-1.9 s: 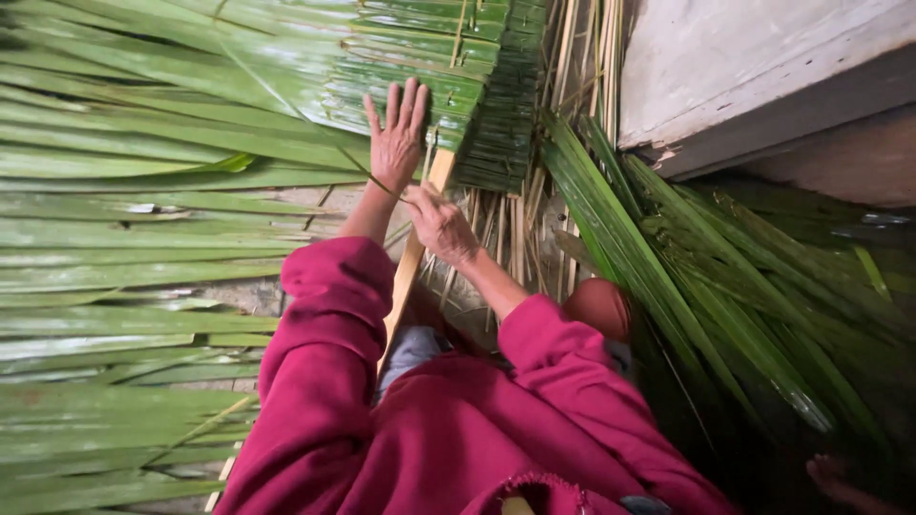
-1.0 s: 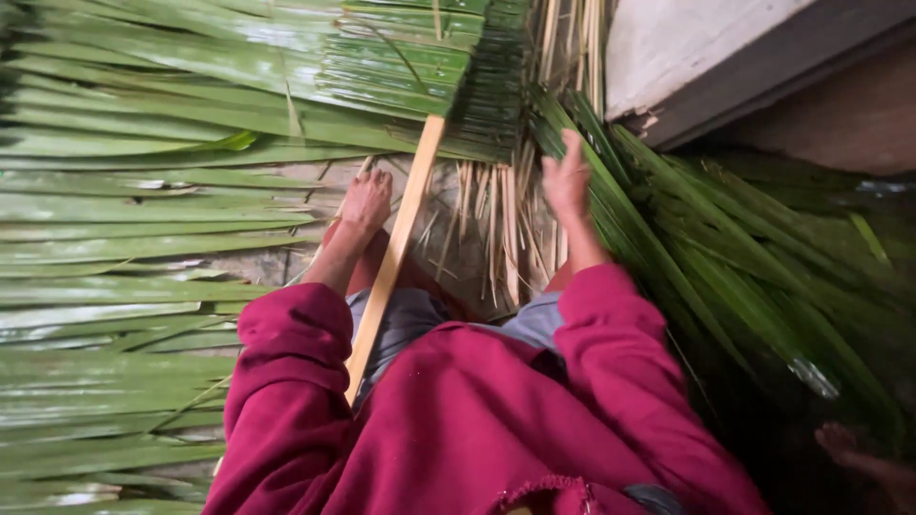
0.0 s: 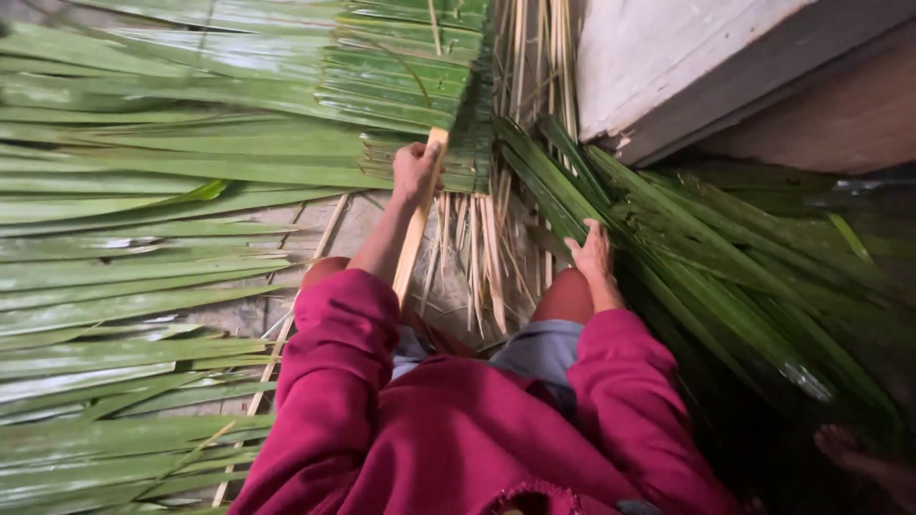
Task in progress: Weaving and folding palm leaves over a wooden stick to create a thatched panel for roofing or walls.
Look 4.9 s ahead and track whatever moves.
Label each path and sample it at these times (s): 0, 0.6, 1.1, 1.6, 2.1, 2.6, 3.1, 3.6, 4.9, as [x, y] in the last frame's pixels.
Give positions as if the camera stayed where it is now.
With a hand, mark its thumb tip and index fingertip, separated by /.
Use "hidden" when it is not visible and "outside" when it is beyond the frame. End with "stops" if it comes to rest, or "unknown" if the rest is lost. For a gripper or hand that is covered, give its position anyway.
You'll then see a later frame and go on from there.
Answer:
long green palm leaves: hidden hidden hidden [720, 274] [688, 243] [664, 256] [654, 261] [627, 233] [572, 188]
left hand: [436, 145]/[437, 154] [403, 183]/[411, 133] [405, 194]/[403, 156] [398, 198]/[398, 157] [398, 208]/[398, 161] [398, 208]/[397, 157] [401, 209]/[399, 156] [406, 207]/[403, 154] [519, 151]/[520, 143]
right hand: [568, 238]/[588, 221] [573, 228]/[589, 210] [637, 228]/[645, 201] [654, 248]/[653, 226] [585, 179]/[594, 155] [574, 196]/[583, 168] [588, 274]/[593, 231] [597, 210]/[599, 198] [571, 158]/[577, 145]

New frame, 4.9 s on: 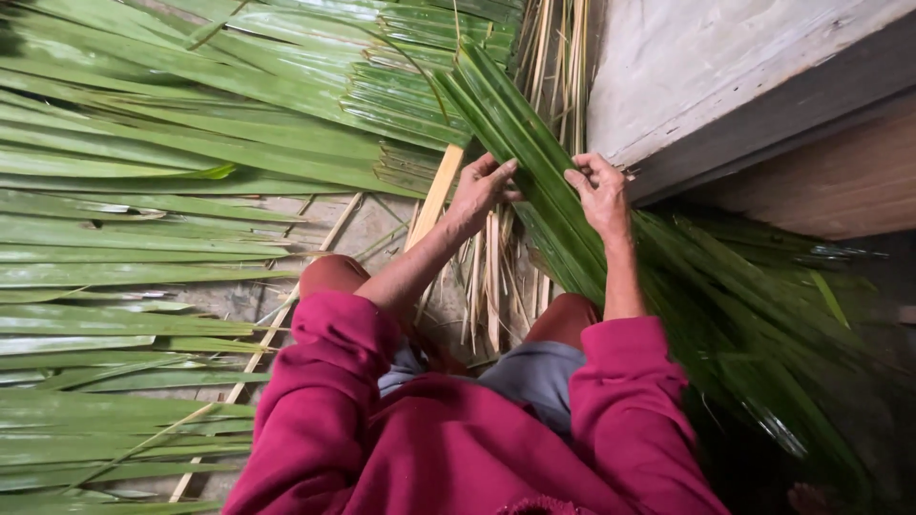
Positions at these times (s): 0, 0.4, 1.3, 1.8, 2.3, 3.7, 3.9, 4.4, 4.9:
long green palm leaves: [565, 200] [574, 196] [537, 219] [538, 214] [543, 217] [575, 215] [603, 226] [553, 202] [504, 177]
left hand: [517, 162]/[519, 155] [543, 195]/[536, 180] [516, 179]/[503, 154] [515, 187]/[505, 155] [521, 187]/[509, 152] [513, 163]/[508, 169] [528, 179]/[520, 188] [456, 152]/[448, 163] [397, 137]/[384, 148]
right hand: [566, 175]/[573, 163] [574, 174]/[578, 164] [519, 212]/[523, 179] [519, 218]/[518, 186] [519, 207]/[517, 186] [556, 193]/[548, 161] [572, 201]/[565, 171] [501, 178]/[493, 154] [433, 187]/[438, 201]

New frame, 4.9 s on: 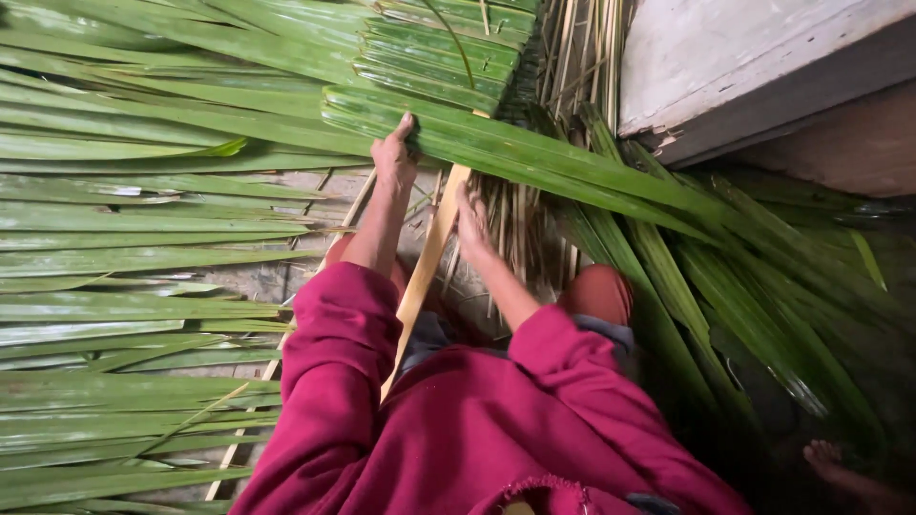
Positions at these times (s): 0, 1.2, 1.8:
right hand: [450, 174]/[454, 186] [472, 151]/[512, 135] [464, 142]/[494, 157]

